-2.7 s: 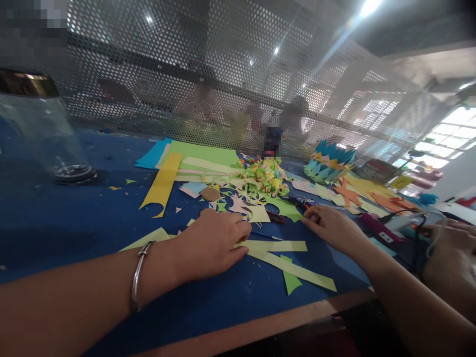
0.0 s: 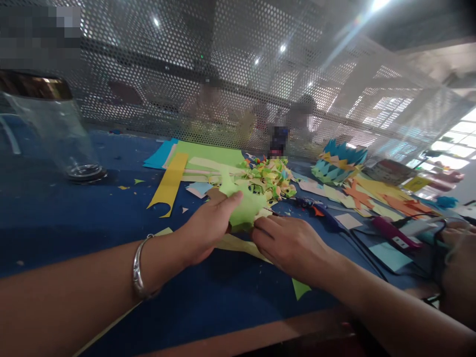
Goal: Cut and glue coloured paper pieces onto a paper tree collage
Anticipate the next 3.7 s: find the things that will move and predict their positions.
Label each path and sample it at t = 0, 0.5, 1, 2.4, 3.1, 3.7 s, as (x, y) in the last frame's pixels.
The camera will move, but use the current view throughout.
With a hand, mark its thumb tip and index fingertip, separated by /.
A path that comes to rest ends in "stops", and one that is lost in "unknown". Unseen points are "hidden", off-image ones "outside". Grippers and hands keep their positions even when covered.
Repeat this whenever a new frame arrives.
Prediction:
jagged green paper scrap: (244, 201) (223, 181) (205, 163) (224, 176) stops
brown cardboard circle template: (215, 194) (215, 194) (224, 186) (243, 189) (241, 193) (242, 193)
right hand: (256, 239)/(258, 243) (240, 197)/(241, 198) (232, 187)/(238, 193) (241, 201)/(244, 184) (244, 204)/(241, 186) (242, 207)/(241, 186)

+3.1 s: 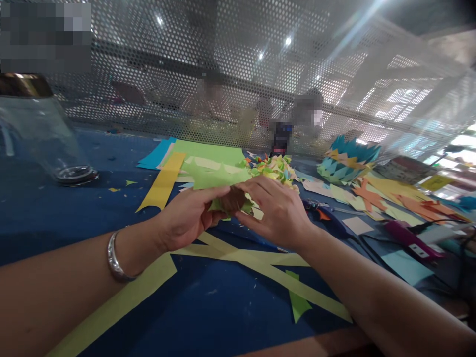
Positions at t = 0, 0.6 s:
left hand: (232, 188)/(239, 187) (237, 199)/(232, 207)

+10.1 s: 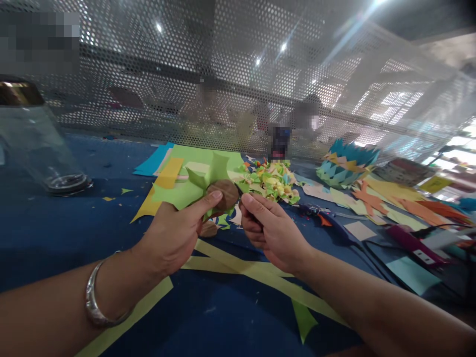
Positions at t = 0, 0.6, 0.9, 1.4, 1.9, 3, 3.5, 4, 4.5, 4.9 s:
jagged green paper scrap: (197, 184) (200, 185) (200, 185) (198, 186) hidden hidden (215, 173) (219, 171) stops
brown cardboard circle template: (223, 196) (224, 197) (223, 198) (223, 200) (229, 204) hidden (226, 201) (226, 201) (228, 205) (224, 201)
small dark snip scissors: (240, 192) (240, 192) (240, 192) (246, 187) (256, 193) (242, 194) stops
right hand: (241, 194)/(248, 214) (241, 193)/(249, 215) (240, 195)/(249, 215) (246, 189)/(251, 210) (237, 203)/(246, 208) (244, 195)/(251, 221) (244, 197)/(255, 223) (243, 198)/(254, 224) (243, 198)/(255, 225) (242, 197)/(253, 222)

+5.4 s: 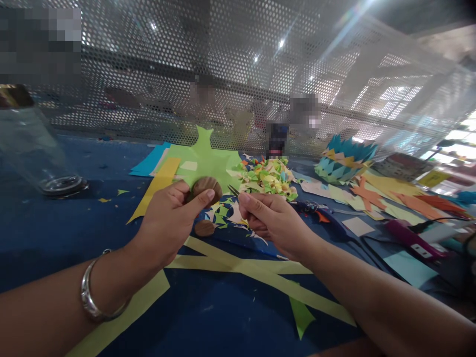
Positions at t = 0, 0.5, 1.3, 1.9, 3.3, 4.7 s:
jagged green paper scrap: (207, 164) (228, 172) (238, 175) (241, 178) (242, 185) (239, 191)
brown cardboard circle template: (206, 190) (223, 204) (224, 206) (224, 206) (220, 204) (223, 209)
left hand: (220, 191)/(205, 204) (234, 206)/(219, 208) (237, 207)/(236, 206) (234, 207)/(228, 199) (233, 206)/(230, 204) (233, 216)/(232, 220)
right hand: (237, 193)/(247, 218) (237, 194)/(248, 218) (239, 195)/(254, 221) (240, 199)/(255, 222) (237, 198)/(250, 222) (238, 205)/(260, 224)

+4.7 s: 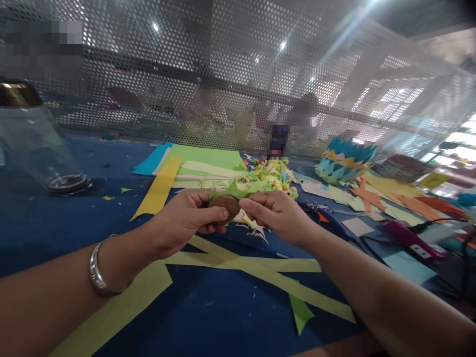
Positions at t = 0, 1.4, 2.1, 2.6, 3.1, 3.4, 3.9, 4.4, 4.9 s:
jagged green paper scrap: (239, 189) (229, 188) (218, 182) (224, 176) (223, 175) (233, 186) (232, 186) (227, 187) (230, 190)
brown cardboard circle template: (224, 206) (224, 202) (219, 196) (215, 189) (215, 190) (226, 201) (227, 203) stops
small dark snip scissors: hidden (246, 190) (238, 193) (238, 193) (239, 192) (243, 198) stops
left hand: (234, 213)/(233, 217) (235, 200)/(235, 200) (227, 188)/(230, 192) (225, 184)/(227, 189) (224, 184)/(226, 189) (234, 198)/(234, 200) (235, 202)/(237, 204) (234, 202)/(237, 206) (235, 203)/(236, 212)
right hand: (238, 202)/(260, 221) (238, 198)/(248, 214) (242, 191)/(249, 221) (242, 192)/(250, 221) (242, 190)/(251, 220) (242, 191)/(251, 222) (242, 192)/(253, 222) (241, 195)/(257, 223) (240, 201)/(259, 222)

